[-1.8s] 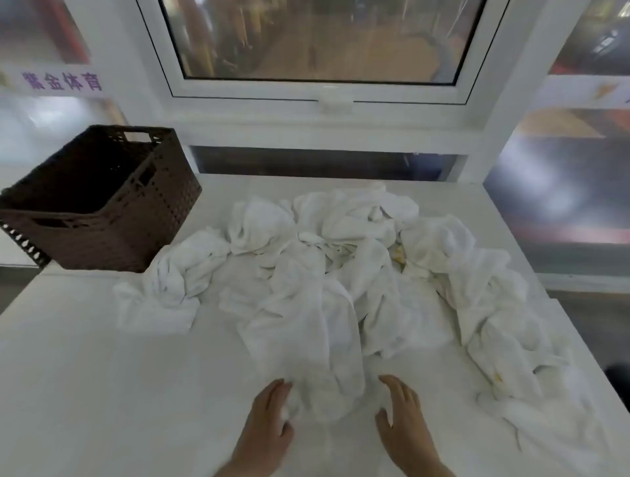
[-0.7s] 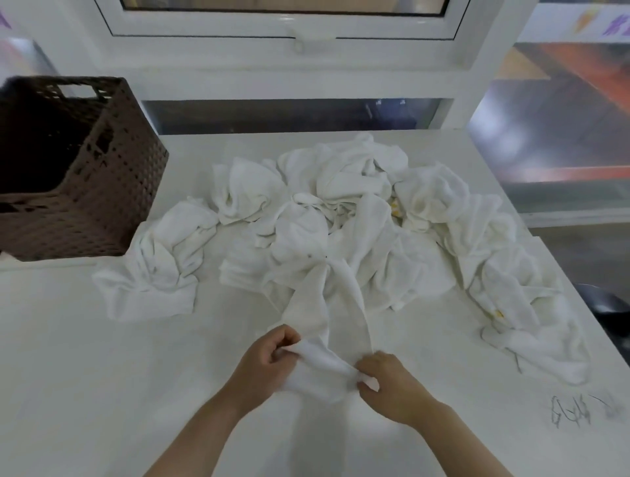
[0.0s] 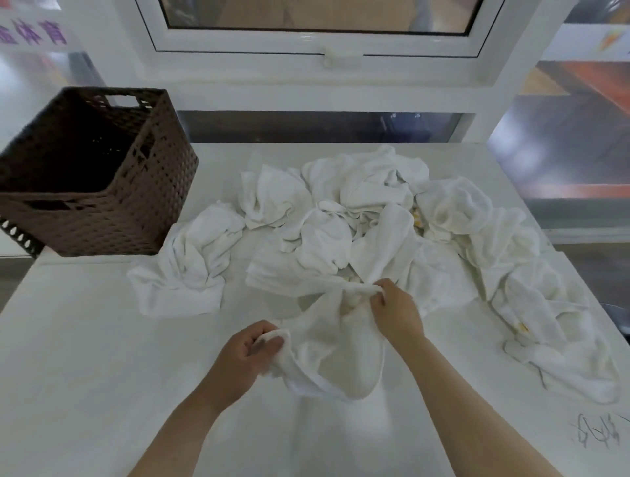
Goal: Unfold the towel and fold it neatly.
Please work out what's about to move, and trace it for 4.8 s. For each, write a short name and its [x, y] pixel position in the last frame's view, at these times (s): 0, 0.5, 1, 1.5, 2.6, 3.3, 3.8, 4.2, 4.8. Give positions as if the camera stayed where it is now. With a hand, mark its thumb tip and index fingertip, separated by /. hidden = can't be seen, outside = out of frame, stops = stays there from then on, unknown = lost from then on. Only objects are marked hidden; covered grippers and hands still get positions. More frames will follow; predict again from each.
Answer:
white towel with gold lettering: [330, 342] [323, 363] [335, 375] [338, 381] [330, 336] [349, 344] [356, 325] [355, 372] [315, 292]
left hand: [285, 336]/[282, 349] [262, 337]/[263, 345] [274, 336]/[278, 340] [303, 326]/[307, 327] [274, 307]/[280, 304] [236, 333]/[226, 343] [192, 333]/[182, 336] [192, 471]/[176, 410] [162, 299]/[163, 289]
right hand: [380, 293]/[375, 290] [339, 345]/[323, 314] [369, 319]/[358, 313] [325, 293]/[349, 306] [415, 316]/[397, 312] [473, 342]/[480, 340] [579, 315]/[597, 337] [569, 337]/[563, 312] [455, 264]/[447, 259]

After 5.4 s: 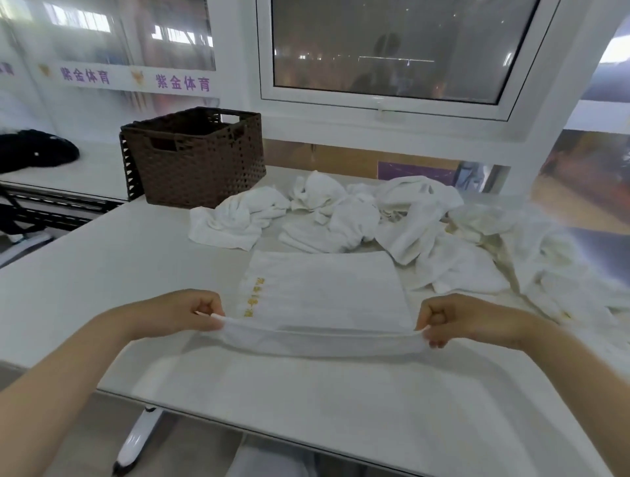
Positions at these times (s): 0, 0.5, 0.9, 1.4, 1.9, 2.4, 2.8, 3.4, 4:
white towel with gold lettering: [323, 303] [316, 333] [320, 317] [322, 319] [325, 322] [321, 319] [321, 308] [287, 303] [275, 305]
left hand: [226, 328]/[213, 327] [225, 298]/[226, 307] [250, 249]/[250, 253] [275, 259]/[273, 244] [285, 289]/[282, 267] [246, 294]/[255, 279] [250, 299]/[255, 282] [219, 271]/[235, 268] [234, 271]/[245, 254]
right hand: [424, 338]/[424, 337] [410, 311]/[406, 312] [396, 262]/[396, 256] [374, 276]/[374, 251] [368, 299]/[381, 279] [388, 312]/[409, 325] [386, 281]/[395, 284] [227, 304]/[220, 285] [286, 269]/[278, 257]

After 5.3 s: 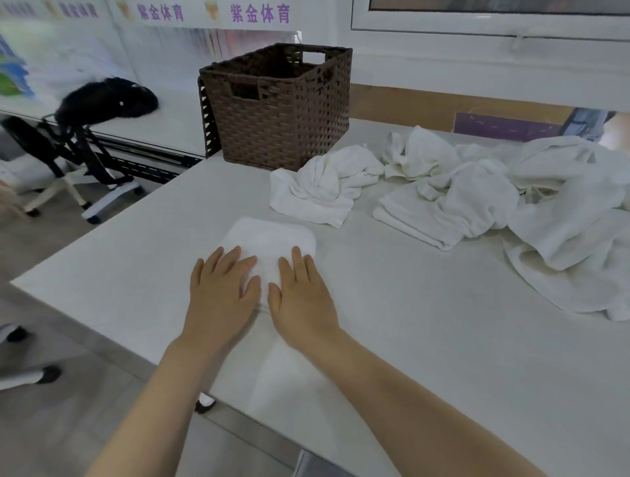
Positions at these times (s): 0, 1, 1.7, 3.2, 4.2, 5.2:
white towel with gold lettering: [266, 261] [211, 234] stops
white towel with gold lettering: [571, 241] [571, 241] [571, 241] [564, 267] [542, 269] [494, 302]
left hand: [254, 277]/[254, 259] [308, 297]/[308, 278] [554, 327]/[551, 301] [555, 323]/[555, 319] [522, 290]/[519, 290] [374, 324]/[399, 315]
right hand: [275, 281]/[285, 254] [384, 313]/[377, 284] [620, 344]/outside outside [574, 318]/[554, 308] outside

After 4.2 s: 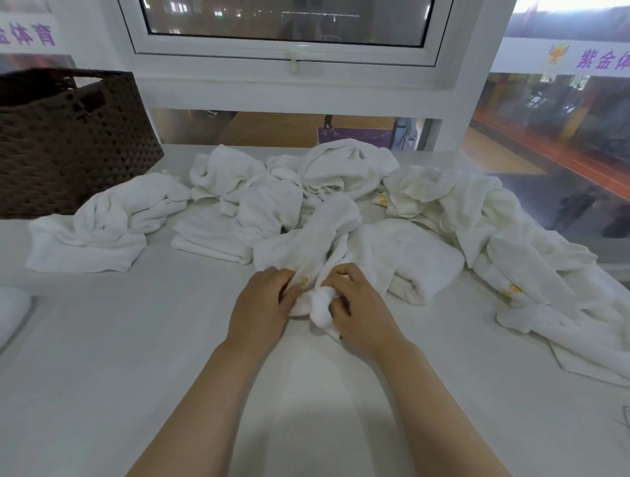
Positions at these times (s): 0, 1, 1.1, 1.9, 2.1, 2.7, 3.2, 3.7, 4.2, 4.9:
white towel with gold lettering: [330, 258] [287, 308] [283, 306] [278, 313] [243, 316] [227, 318] [229, 314] [243, 315] [237, 287] [196, 273]
left hand: [299, 285]/[297, 286] [133, 381]/[153, 361] [118, 400]/[142, 359] [124, 379]/[127, 375] [127, 381]/[126, 385] [131, 377]/[120, 379] [136, 384]/[139, 379] [129, 372]/[129, 372] [39, 222]/[44, 225] unknown
right hand: [336, 298]/[321, 295] [451, 355]/[439, 323] [452, 373]/[437, 334] [468, 251]/[465, 246] [315, 200]/[318, 197] [141, 366]/[134, 369] [214, 383]/[190, 359] [359, 349]/[344, 328] [417, 254]/[423, 245] unknown

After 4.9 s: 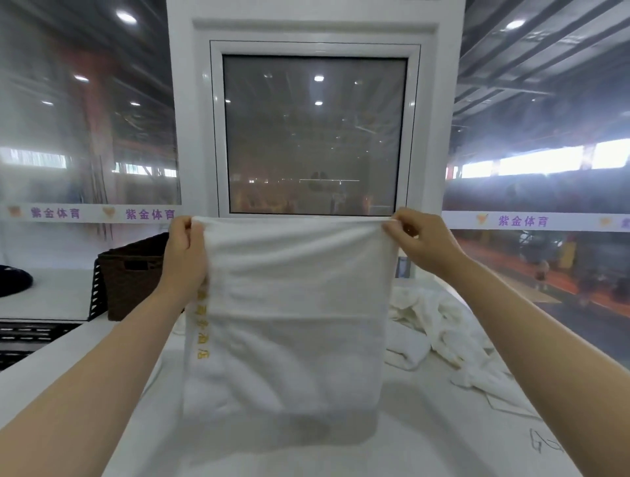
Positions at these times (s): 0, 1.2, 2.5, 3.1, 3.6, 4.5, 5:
white towel with gold lettering: [287, 317] [313, 277] [312, 379] [312, 384] [313, 386] [315, 384] [291, 380]
left hand: [198, 221]/[203, 225] [241, 263]/[246, 263] [250, 340]/[250, 349] [274, 349]/[269, 335] [290, 379]/[288, 359] [252, 389]/[253, 377] [234, 382]/[253, 376]
right hand: [387, 224]/[398, 238] [383, 264]/[380, 265] [370, 335]/[363, 338] [351, 348]/[349, 336] [334, 379]/[342, 360] [370, 387]/[392, 398] [335, 327]/[338, 320]

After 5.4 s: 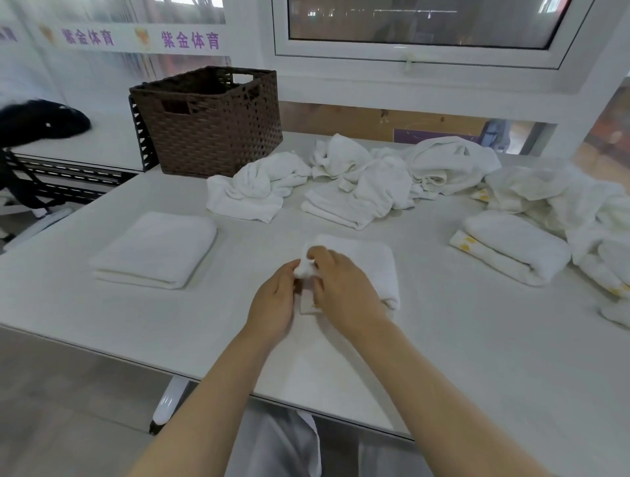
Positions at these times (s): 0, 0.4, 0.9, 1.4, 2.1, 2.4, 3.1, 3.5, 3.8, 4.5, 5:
white towel with gold lettering: [351, 273] [350, 276] [350, 282] [348, 283] [352, 286] [345, 279] [179, 240] [181, 241] [182, 240] [160, 238] [160, 238]
left hand: [291, 268]/[311, 263] [293, 266]/[312, 262] [343, 261]/[342, 244] [328, 282]/[328, 261] [332, 297]/[321, 266] [313, 287]/[313, 258] [116, 241]/[124, 222] [139, 237]/[153, 220] [152, 242]/[158, 233] [326, 260]/[329, 239] [410, 288]/[412, 271]
right hand: [320, 277]/[309, 255] [327, 308]/[320, 301] [349, 268]/[351, 255] [382, 283]/[387, 265] [374, 299]/[388, 278] [358, 286]/[362, 261] [172, 242]/[188, 227] [170, 246]/[177, 229] [183, 254]/[189, 234] [424, 281]/[417, 259] [535, 280]/[564, 258]

